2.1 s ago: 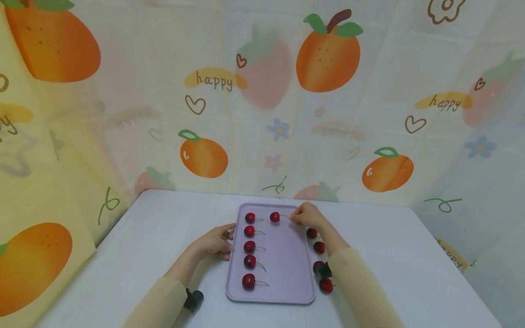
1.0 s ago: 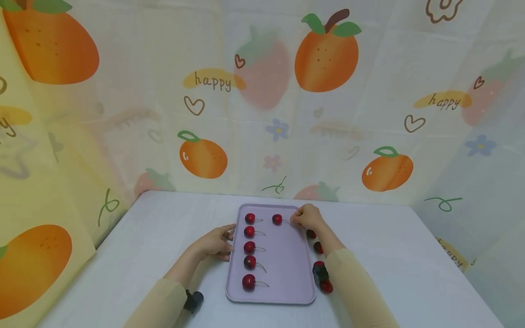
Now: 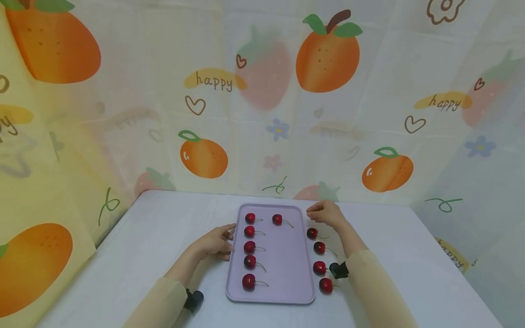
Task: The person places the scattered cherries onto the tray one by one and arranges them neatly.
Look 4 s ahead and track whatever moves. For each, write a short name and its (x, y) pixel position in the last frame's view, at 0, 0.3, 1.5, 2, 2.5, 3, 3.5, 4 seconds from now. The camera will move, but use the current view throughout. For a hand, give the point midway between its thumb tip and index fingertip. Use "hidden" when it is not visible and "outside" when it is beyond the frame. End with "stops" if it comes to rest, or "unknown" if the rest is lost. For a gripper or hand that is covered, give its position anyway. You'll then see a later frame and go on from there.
right hand: (302, 212) (309, 214) (324, 233) (323, 236) (323, 235) (324, 232) (324, 229) (320, 224)

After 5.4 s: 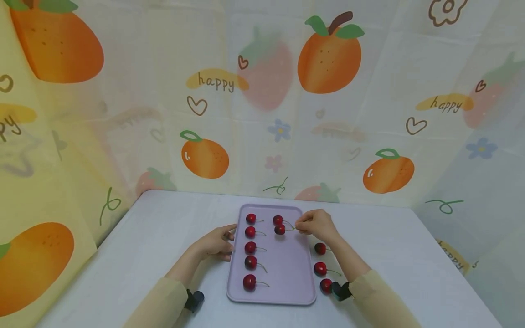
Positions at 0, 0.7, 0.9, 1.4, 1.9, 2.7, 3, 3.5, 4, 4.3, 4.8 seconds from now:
right hand: (292, 224) (289, 229) (289, 229) (291, 230) (298, 227) (323, 236) (328, 243) (329, 250) stops

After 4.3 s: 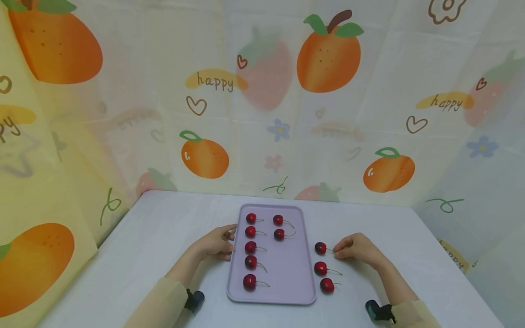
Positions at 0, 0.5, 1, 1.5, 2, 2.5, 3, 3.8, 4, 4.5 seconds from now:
red cherry with stem: (320, 248) (320, 248) (320, 249) (318, 248) (317, 245) (315, 243) (307, 243) (289, 244) (285, 244) (280, 247)
right hand: (329, 253) (328, 253) (328, 254) (327, 252) (325, 248) (324, 246) (318, 245) (299, 245) (296, 245) (290, 247)

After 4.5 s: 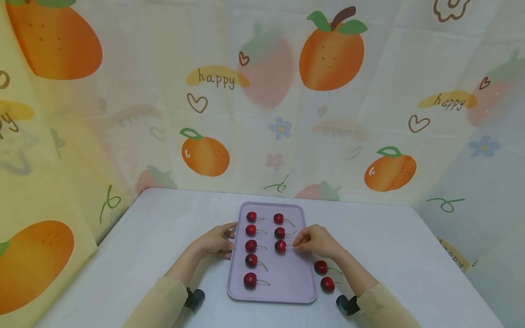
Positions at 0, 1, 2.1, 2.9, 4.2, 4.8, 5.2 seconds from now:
right hand: (291, 245) (290, 246) (305, 243) (327, 252) (331, 268) stops

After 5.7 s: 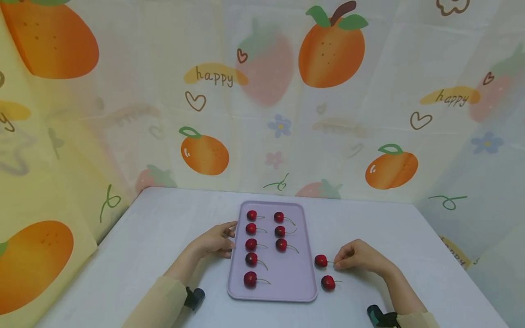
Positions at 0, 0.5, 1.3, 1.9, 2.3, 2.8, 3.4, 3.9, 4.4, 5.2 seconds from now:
red cherry with stem: (321, 261) (317, 257) (303, 252) (292, 251) (282, 255) (280, 260) stops
right hand: (331, 265) (327, 260) (313, 254) (302, 253) (292, 256) (289, 261) (289, 262) (289, 262) (292, 258) (321, 251)

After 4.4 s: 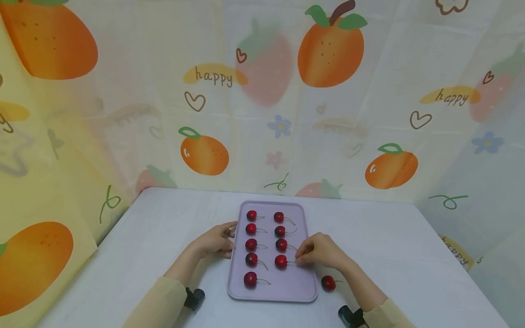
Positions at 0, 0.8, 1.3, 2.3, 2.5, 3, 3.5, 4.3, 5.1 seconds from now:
red cherry with stem: (328, 283) (328, 283) (328, 283) (328, 283) (327, 283) (328, 284) (327, 285) (330, 288) (319, 276)
right hand: (292, 258) (321, 251) (335, 268) (334, 279) (334, 278) (333, 275) (332, 276) (331, 275) (321, 265)

